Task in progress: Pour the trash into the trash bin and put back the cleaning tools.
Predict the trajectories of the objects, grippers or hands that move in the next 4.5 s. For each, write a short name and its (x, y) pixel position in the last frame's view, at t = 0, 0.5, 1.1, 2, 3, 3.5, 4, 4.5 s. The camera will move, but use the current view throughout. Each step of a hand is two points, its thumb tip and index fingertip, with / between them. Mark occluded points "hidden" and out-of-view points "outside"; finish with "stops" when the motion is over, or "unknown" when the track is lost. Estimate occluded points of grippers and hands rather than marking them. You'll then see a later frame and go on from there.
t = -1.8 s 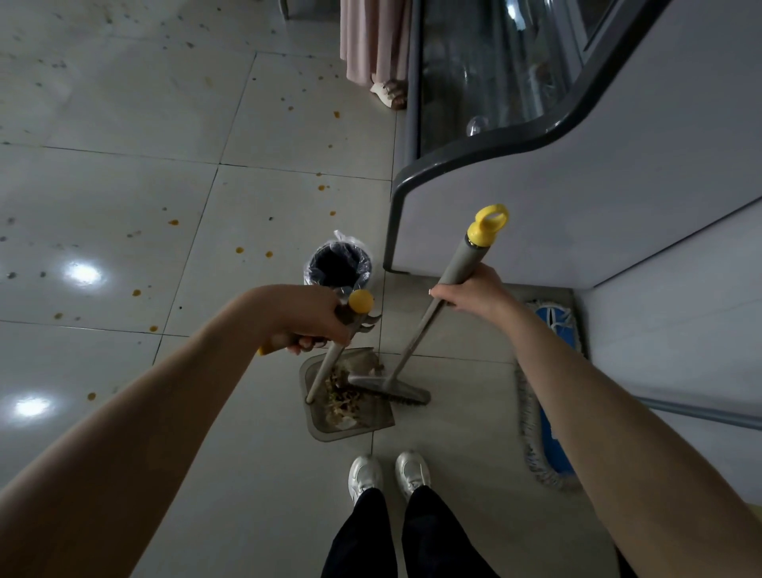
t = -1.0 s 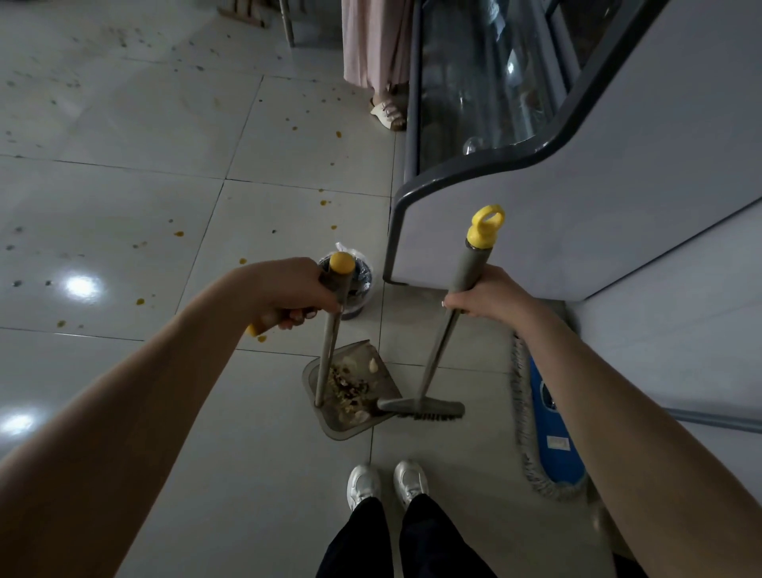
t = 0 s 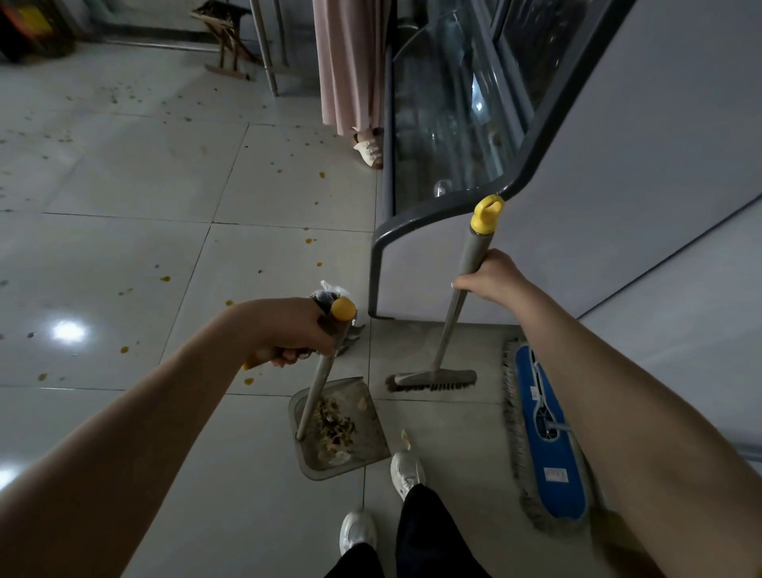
grey broom with yellow loop tip: (457, 304) (497, 305) (448, 372) (468, 374) (491, 244) (487, 212) (489, 202) (482, 208)
long-handled grey dustpan with yellow caps: (337, 428) (373, 399) (351, 425) (352, 437) (423, 325) (427, 301) (435, 289) (433, 284)
left hand: (330, 352)/(323, 350) (368, 337)/(360, 335) (361, 374)/(353, 374) (355, 380)/(348, 381) (400, 291)/(388, 288) (405, 276)/(394, 277) (411, 269)/(401, 264) (405, 268)/(395, 262)
right hand: (451, 282)/(461, 275) (477, 293)/(485, 292) (444, 352)/(452, 359) (464, 343)/(475, 352) (457, 269)/(470, 264) (456, 223)/(466, 231) (457, 217)/(467, 227) (457, 212)/(467, 222)

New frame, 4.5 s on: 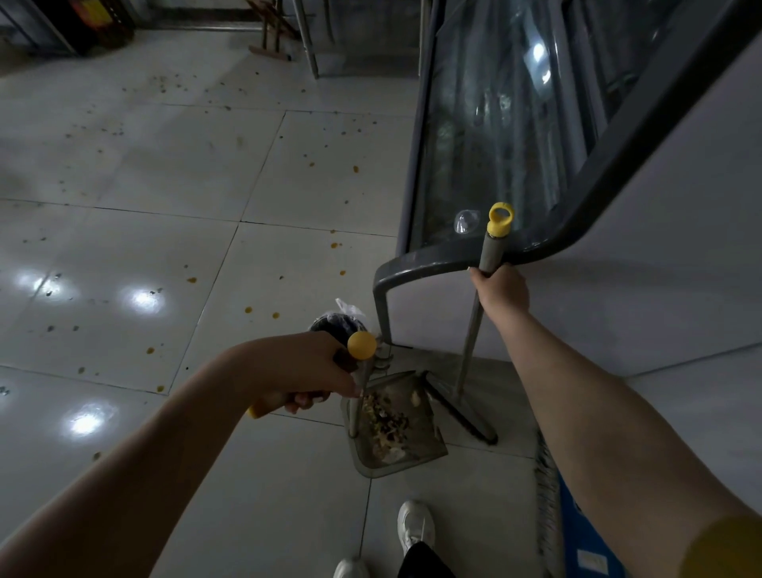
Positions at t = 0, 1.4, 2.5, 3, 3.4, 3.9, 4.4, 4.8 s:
grey broom with yellow loop tip: (476, 317) (456, 321) (442, 309) stops
long-handled grey dustpan with yellow caps: (392, 424) (360, 455) outside outside outside outside (3, 501) (28, 439)
left hand: (358, 390)/(337, 387) (330, 412)/(314, 411) (184, 450)/(136, 470) (143, 448)/(90, 474) (80, 404)/(157, 445) (145, 381)/(142, 377) (14, 294)/(13, 302) outside
right hand: (472, 266)/(488, 276) (448, 283)/(464, 296) (220, 459)/(269, 419) (231, 436)/(252, 444) (259, 432)/(270, 448) (247, 405)/(246, 441) (145, 332)/(128, 360) (152, 376)/(185, 374)

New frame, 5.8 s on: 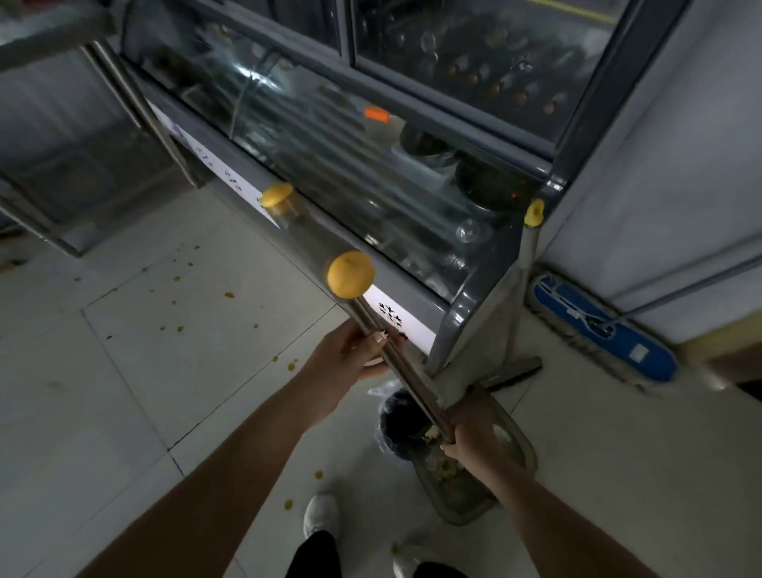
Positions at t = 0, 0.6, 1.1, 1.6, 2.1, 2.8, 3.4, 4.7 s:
long-handled grey dustpan with yellow caps: (470, 459) (398, 424) (392, 421) (395, 418) (386, 411) (380, 407) (375, 400) (387, 410)
left hand: (385, 334)/(393, 333) (283, 315)/(297, 314) (295, 333)/(296, 334) (268, 328)/(275, 334) (254, 330)/(259, 339) (238, 329)/(246, 338) (232, 321)/(244, 330) (252, 290)/(264, 301)
right hand: (438, 441)/(449, 431) (378, 417)/(386, 419) (360, 415)/(374, 416) (351, 414)/(362, 411) (348, 405)/(353, 406) (341, 397)/(346, 392) (339, 419)/(339, 408) (350, 388)/(358, 372)

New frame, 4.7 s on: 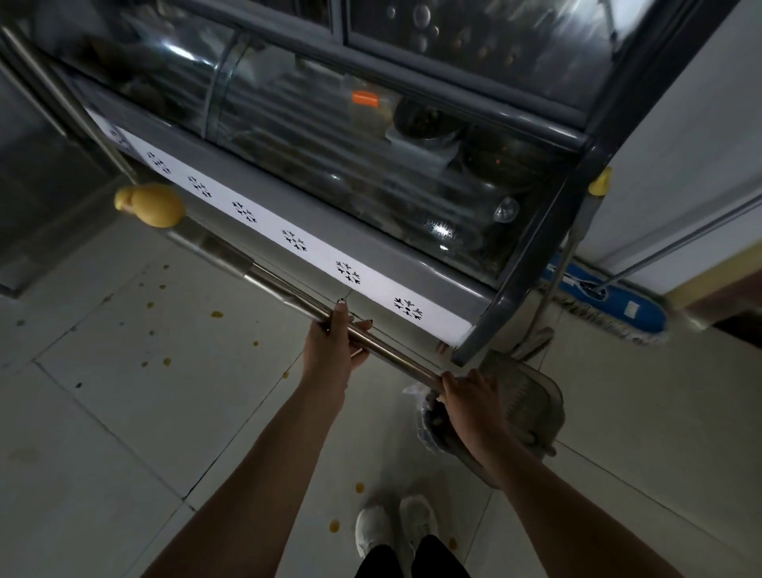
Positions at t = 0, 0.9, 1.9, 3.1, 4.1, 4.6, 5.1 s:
long-handled grey dustpan with yellow caps: (514, 411) (520, 440) (526, 441) (617, 384) (622, 405) (584, 404) (579, 400)
left hand: (341, 304)/(351, 315) (438, 256)/(442, 274) (753, 242)/(750, 252) outside outside (711, 316)/(725, 307) (682, 319)/(686, 310)
right hand: (440, 394)/(440, 375) (474, 391)/(481, 379) (601, 382)/(619, 381) outside (749, 326)/(745, 326) (666, 328)/(664, 331) (623, 331)/(620, 332)

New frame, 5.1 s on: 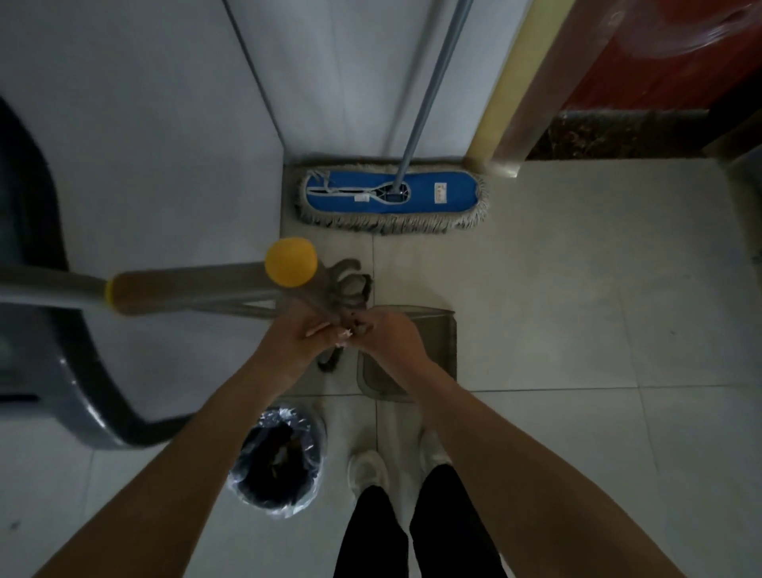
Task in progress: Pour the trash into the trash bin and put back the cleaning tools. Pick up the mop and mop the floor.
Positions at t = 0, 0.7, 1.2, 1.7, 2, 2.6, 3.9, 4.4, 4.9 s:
long-handled grey dustpan with yellow caps: (411, 354) (397, 390) (364, 390) stops
blue flat mop: (392, 193) (392, 193) (392, 193) (392, 193) (392, 193) (392, 193) outside outside outside
left hand: (356, 332)/(360, 307) (360, 358)/(362, 379) (523, 285)/(523, 273) outside outside outside outside outside unknown
right hand: (338, 340)/(346, 331) (371, 347)/(381, 326) (564, 288)/(566, 250) outside outside outside unknown

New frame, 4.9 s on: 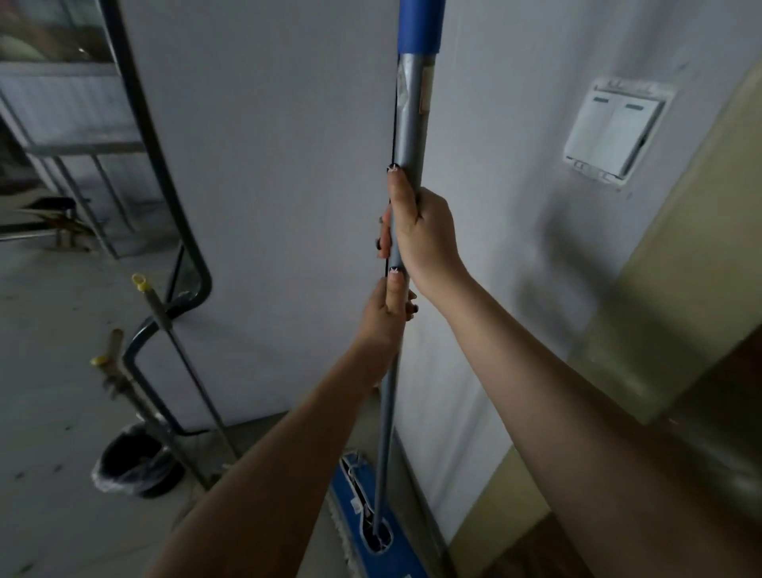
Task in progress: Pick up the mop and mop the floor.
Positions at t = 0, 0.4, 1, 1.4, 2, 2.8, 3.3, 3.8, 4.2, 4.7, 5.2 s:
blue flat mop: (376, 530) outside hidden hidden hidden hidden outside outside outside hidden hidden
left hand: (392, 269)/(414, 284) (273, 324)/(315, 343) outside unknown
right hand: (389, 169)/(386, 223) (195, 194)/(225, 278) unknown

